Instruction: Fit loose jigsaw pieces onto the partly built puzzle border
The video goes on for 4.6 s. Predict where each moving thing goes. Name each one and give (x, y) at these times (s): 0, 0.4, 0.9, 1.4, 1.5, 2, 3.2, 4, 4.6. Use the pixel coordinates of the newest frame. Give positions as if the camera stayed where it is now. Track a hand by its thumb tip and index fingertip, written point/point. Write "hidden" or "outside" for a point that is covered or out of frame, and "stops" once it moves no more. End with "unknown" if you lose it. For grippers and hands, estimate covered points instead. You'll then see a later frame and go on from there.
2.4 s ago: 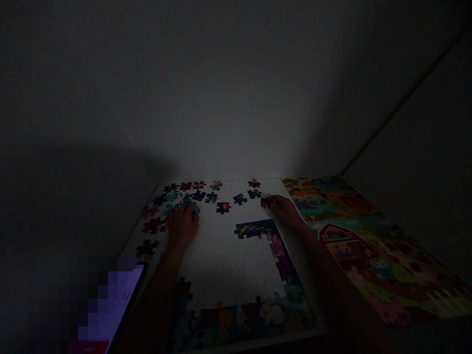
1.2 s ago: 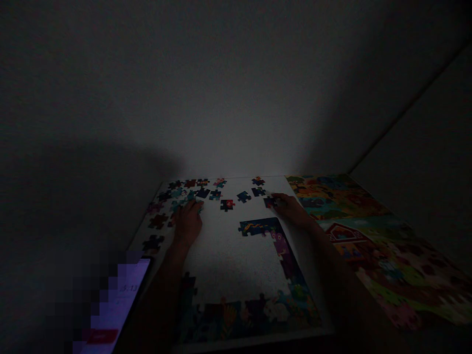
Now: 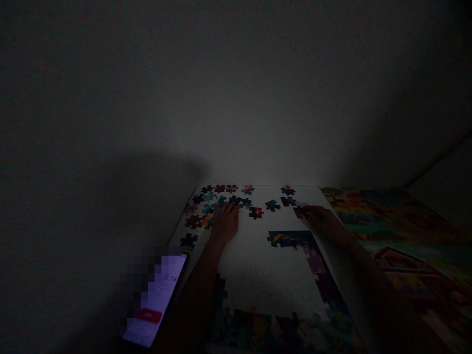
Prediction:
teal-blue edge jigsaw piece: (273, 206) (273, 206) (273, 206) (273, 206) (273, 206) (273, 206) (272, 216) stops
red and navy jigsaw piece: (256, 212) (256, 212) (256, 212) (267, 221) (268, 221) (266, 218) (251, 212) stops
teal patterned jigsaw piece: (245, 204) (249, 206) (252, 211) (253, 215) (254, 215) (253, 213) hidden hidden hidden
left hand: (236, 214)/(240, 206) (235, 217)/(245, 210) (243, 218)/(249, 216) (249, 220)/(256, 215) (248, 220)/(255, 216) (248, 219)/(253, 214) (244, 218)/(251, 213) (243, 217)/(247, 211) (244, 216)/(248, 210)
right hand: (306, 216)/(301, 208) (306, 216)/(301, 207) (306, 216)/(301, 207) (271, 228)/(264, 225) (271, 229)/(266, 223) (271, 230)/(265, 224) (289, 222)/(276, 214) (280, 222)/(279, 219) (278, 219)/(282, 214)

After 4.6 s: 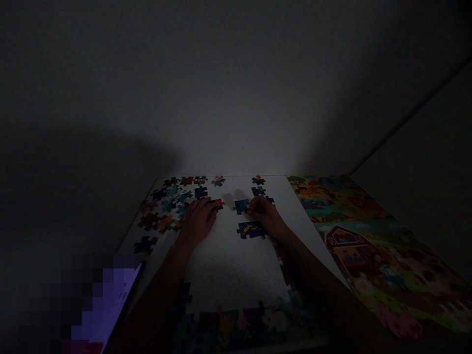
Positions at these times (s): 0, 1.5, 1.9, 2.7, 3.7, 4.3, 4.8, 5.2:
teal-blue edge jigsaw piece: (242, 206) (231, 228) (230, 226) (231, 228) stops
left hand: (213, 211)/(218, 204) (224, 221)/(231, 220) (231, 233)/(233, 222) (233, 236)/(236, 225) (234, 237)/(237, 225) (235, 238)/(239, 225) (235, 243)/(239, 225) (234, 243)/(234, 224)
right hand: (247, 212)/(252, 206) (250, 219)/(241, 215) (247, 228)/(240, 220) (248, 234)/(240, 223) stops

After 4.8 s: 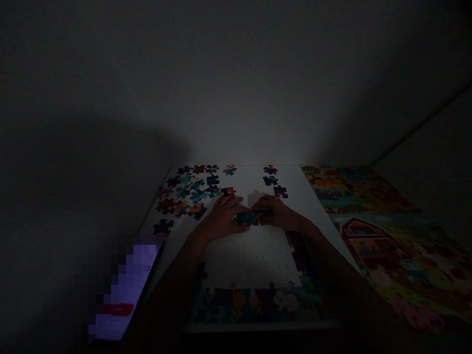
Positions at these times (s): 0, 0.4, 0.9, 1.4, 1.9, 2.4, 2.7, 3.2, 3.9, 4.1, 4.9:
blue edge jigsaw piece with orange patch: hidden hidden hidden hidden hidden hidden hidden hidden hidden (196, 215) (207, 218)
left hand: (246, 229)/(250, 213) (245, 229)/(245, 211) (230, 202)/(234, 202) (222, 199)/(226, 196) (218, 199)/(213, 189) (218, 200)/(219, 193) (217, 200)/(219, 190) (217, 205)/(229, 197) (221, 205)/(228, 197) (191, 208)/(201, 200) (202, 221)/(211, 212)

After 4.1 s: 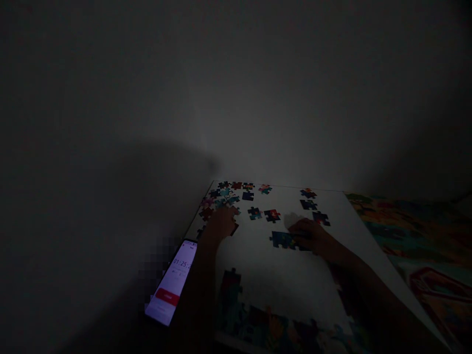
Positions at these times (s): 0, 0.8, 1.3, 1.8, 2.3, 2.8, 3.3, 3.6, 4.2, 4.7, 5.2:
blue edge jigsaw piece with orange patch: (234, 226) (244, 231) (257, 233) (260, 234) (261, 235) stops
left hand: (231, 218)/(239, 213) (240, 233)/(247, 226) (261, 234)/(258, 222) (262, 242)/(264, 229) (262, 244)/(263, 233) (263, 244)/(265, 233) (265, 243)/(267, 233) (266, 243)/(268, 232) (267, 242)/(270, 232) (268, 242)/(272, 233) (268, 244)/(274, 234)

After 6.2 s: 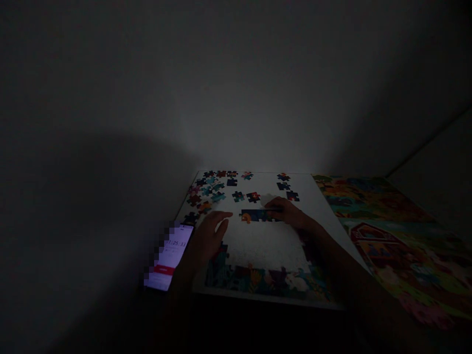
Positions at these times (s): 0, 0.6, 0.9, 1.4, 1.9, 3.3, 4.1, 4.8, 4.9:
left hand: (224, 220)/(232, 215) (236, 272)/(233, 249) (236, 275)/(233, 249) (234, 272)/(232, 249) (232, 271)/(231, 246) (235, 202)/(239, 196) stops
right hand: (267, 213)/(265, 208) (265, 218)/(262, 209) (266, 218)/(261, 210) (266, 218)/(261, 210) (269, 209)/(266, 205) (299, 194)/(298, 194) (299, 194)/(298, 195) (298, 189)/(296, 187) (294, 184)/(294, 182)

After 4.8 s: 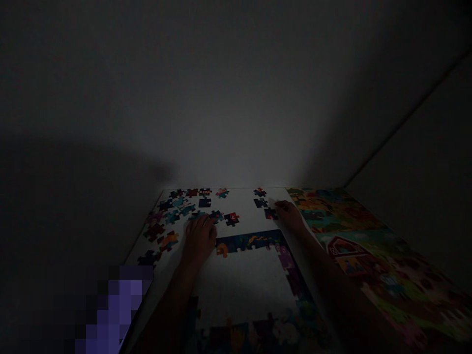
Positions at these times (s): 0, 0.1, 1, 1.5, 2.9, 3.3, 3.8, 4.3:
orange and dark blue jigsaw piece: (260, 193) (260, 193) (261, 193) (250, 196) (217, 219) (218, 216) (248, 205) (245, 211)
right hand: (276, 206)/(274, 204) (272, 201)/(271, 198) (263, 193)/(268, 193) (255, 196)/(254, 192) (226, 223)/(223, 218) (227, 217)/(224, 213) (250, 200)/(247, 197) (245, 204)/(243, 202)

